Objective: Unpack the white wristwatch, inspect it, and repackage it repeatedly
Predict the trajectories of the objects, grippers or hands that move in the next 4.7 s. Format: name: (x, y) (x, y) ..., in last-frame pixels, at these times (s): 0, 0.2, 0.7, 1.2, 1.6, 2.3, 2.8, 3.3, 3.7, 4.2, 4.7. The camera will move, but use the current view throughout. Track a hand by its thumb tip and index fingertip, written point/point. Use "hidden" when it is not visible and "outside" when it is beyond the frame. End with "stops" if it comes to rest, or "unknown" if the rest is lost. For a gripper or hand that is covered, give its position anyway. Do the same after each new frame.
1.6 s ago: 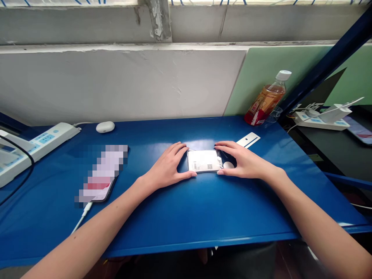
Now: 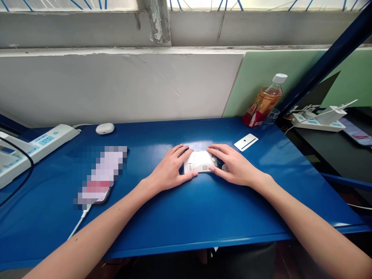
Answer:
white wristwatch: hidden hidden hidden hidden hidden hidden hidden (213, 159) (213, 160) (225, 155) (239, 143)
left hand: (197, 174)/(194, 152) (197, 174)/(194, 152) (197, 175)/(194, 153) (197, 175)/(193, 153) (198, 176)/(194, 154) (195, 172)/(192, 149) (194, 171)/(193, 150) (192, 172)/(191, 154) (193, 171)/(192, 153) (192, 169)/(193, 153) (199, 173)/(193, 142)
right hand: (211, 168)/(205, 152) (215, 160)/(209, 150) (217, 162)/(206, 156) (217, 162)/(206, 158) (218, 163)/(206, 158) (218, 156)/(212, 156) (213, 165)/(209, 157) (218, 161)/(214, 156) (211, 168)/(207, 155) (226, 159)/(222, 153) (248, 127)/(239, 143)

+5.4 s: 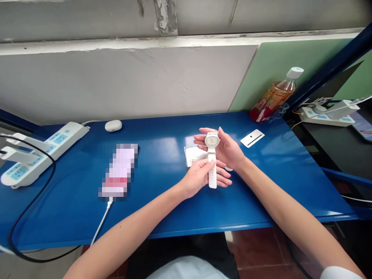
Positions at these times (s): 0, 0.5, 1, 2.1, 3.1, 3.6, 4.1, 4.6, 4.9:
white wristwatch: (212, 145) (214, 146) (211, 142) (213, 139) (215, 141) (217, 141) (216, 142) (217, 141) (218, 137)
left hand: (220, 159)/(227, 168) (221, 161)/(230, 173) (217, 157)/(225, 165) (202, 149)/(224, 161) (216, 157)/(225, 160) (220, 171)/(230, 165) (221, 169)/(226, 161) (218, 168)/(226, 160) (197, 146)/(219, 148)
right hand: (217, 127)/(199, 132) (211, 131)/(198, 138) (215, 129)/(197, 136) (227, 122)/(203, 126) (220, 125)/(201, 132) (227, 121)/(201, 135) (225, 121)/(202, 135) (222, 128)/(204, 128) (228, 122)/(216, 122)

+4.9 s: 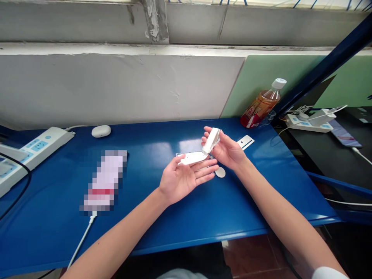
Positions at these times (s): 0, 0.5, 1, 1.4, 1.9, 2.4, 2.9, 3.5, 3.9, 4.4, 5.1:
white wristwatch: (209, 144) (202, 154) (202, 157) (203, 157) (196, 150) (200, 158) (207, 152) (207, 155) (204, 157) (203, 158) hidden
clear plastic pouch with white label and round tag: (185, 157) (185, 157) (185, 157) (185, 157) (185, 157) (200, 165) (197, 163) (194, 160) (194, 160) (195, 160) (197, 159)
left hand: (189, 154)/(211, 155) (209, 168)/(205, 156) (206, 163)/(215, 169) (205, 164)/(213, 167) (190, 161)/(197, 148) (196, 164)/(202, 153) (196, 169)/(197, 152) (193, 167)/(197, 152) stops
right hand: (219, 129)/(208, 129) (202, 150)/(199, 140) (218, 128)/(195, 136) (215, 134)/(197, 132) (218, 137)/(203, 130) (201, 161)/(196, 154) (216, 148)/(211, 144) (207, 155)/(203, 152) (212, 161)/(204, 161) (210, 162)/(200, 162) (206, 162)/(204, 160)

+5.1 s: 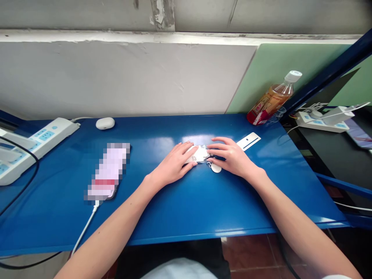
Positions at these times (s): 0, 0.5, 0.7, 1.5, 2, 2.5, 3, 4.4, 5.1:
right hand: (209, 159)/(206, 156) (209, 156)/(209, 155) (212, 159)/(204, 160) (213, 161)/(203, 157) (210, 159)/(201, 147) (207, 161)/(201, 156) (211, 164)/(200, 153) (202, 165)/(202, 152) (202, 166)/(200, 151)

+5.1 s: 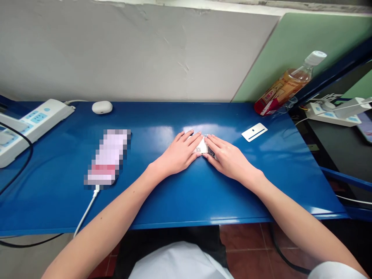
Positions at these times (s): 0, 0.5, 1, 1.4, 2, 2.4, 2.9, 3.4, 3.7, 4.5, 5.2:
white wristwatch: hidden hidden (221, 140) (208, 149) (205, 145) (207, 146) (206, 146) (206, 146) (206, 146) (205, 145) (206, 142)
clear plastic pouch with white label and round tag: (202, 146) (212, 151) (214, 144) (208, 155) (205, 151) (206, 152) (206, 152) (206, 152) (206, 152) (205, 151) (201, 143)
left hand: (199, 153)/(204, 139) (207, 158)/(215, 141) (188, 139)/(198, 127) (207, 171)/(211, 139) (202, 168)/(203, 135) (200, 162)/(199, 139) (200, 172)/(199, 134) (200, 171)/(198, 134) (200, 172)/(198, 133) (198, 168)/(197, 132) (195, 157)/(193, 134)
right hand: (205, 155)/(203, 140) (220, 146)/(211, 142) (230, 137)/(227, 138) (214, 141)/(211, 137) (212, 171)/(209, 135) (213, 171)/(210, 136) (213, 171)/(212, 133) (214, 170)/(213, 134) (214, 169)/(212, 134) (214, 166)/(212, 133) (219, 151)/(215, 132)

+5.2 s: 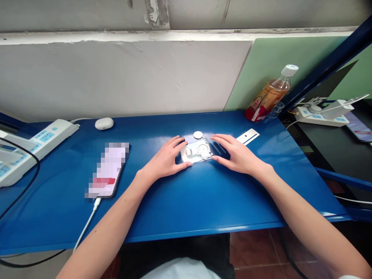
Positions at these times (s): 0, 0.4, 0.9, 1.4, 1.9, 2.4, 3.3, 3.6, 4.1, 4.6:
white wristwatch: (201, 150) (206, 156) (206, 156) (206, 156) (205, 154) hidden hidden hidden hidden hidden
left hand: (192, 165)/(190, 143) (192, 170)/(189, 144) (191, 170)/(189, 145) (191, 169)/(191, 145) (192, 163)/(191, 146) (189, 153)/(193, 141) (193, 170)/(190, 144) (192, 171)/(190, 144) (192, 171)/(190, 145) (194, 167)/(191, 144)
right hand: (214, 158)/(209, 140) (215, 167)/(210, 143) (215, 167)/(210, 142) (215, 166)/(212, 144) (217, 161)/(209, 150) (218, 149)/(212, 145) (213, 170)/(208, 144) stops

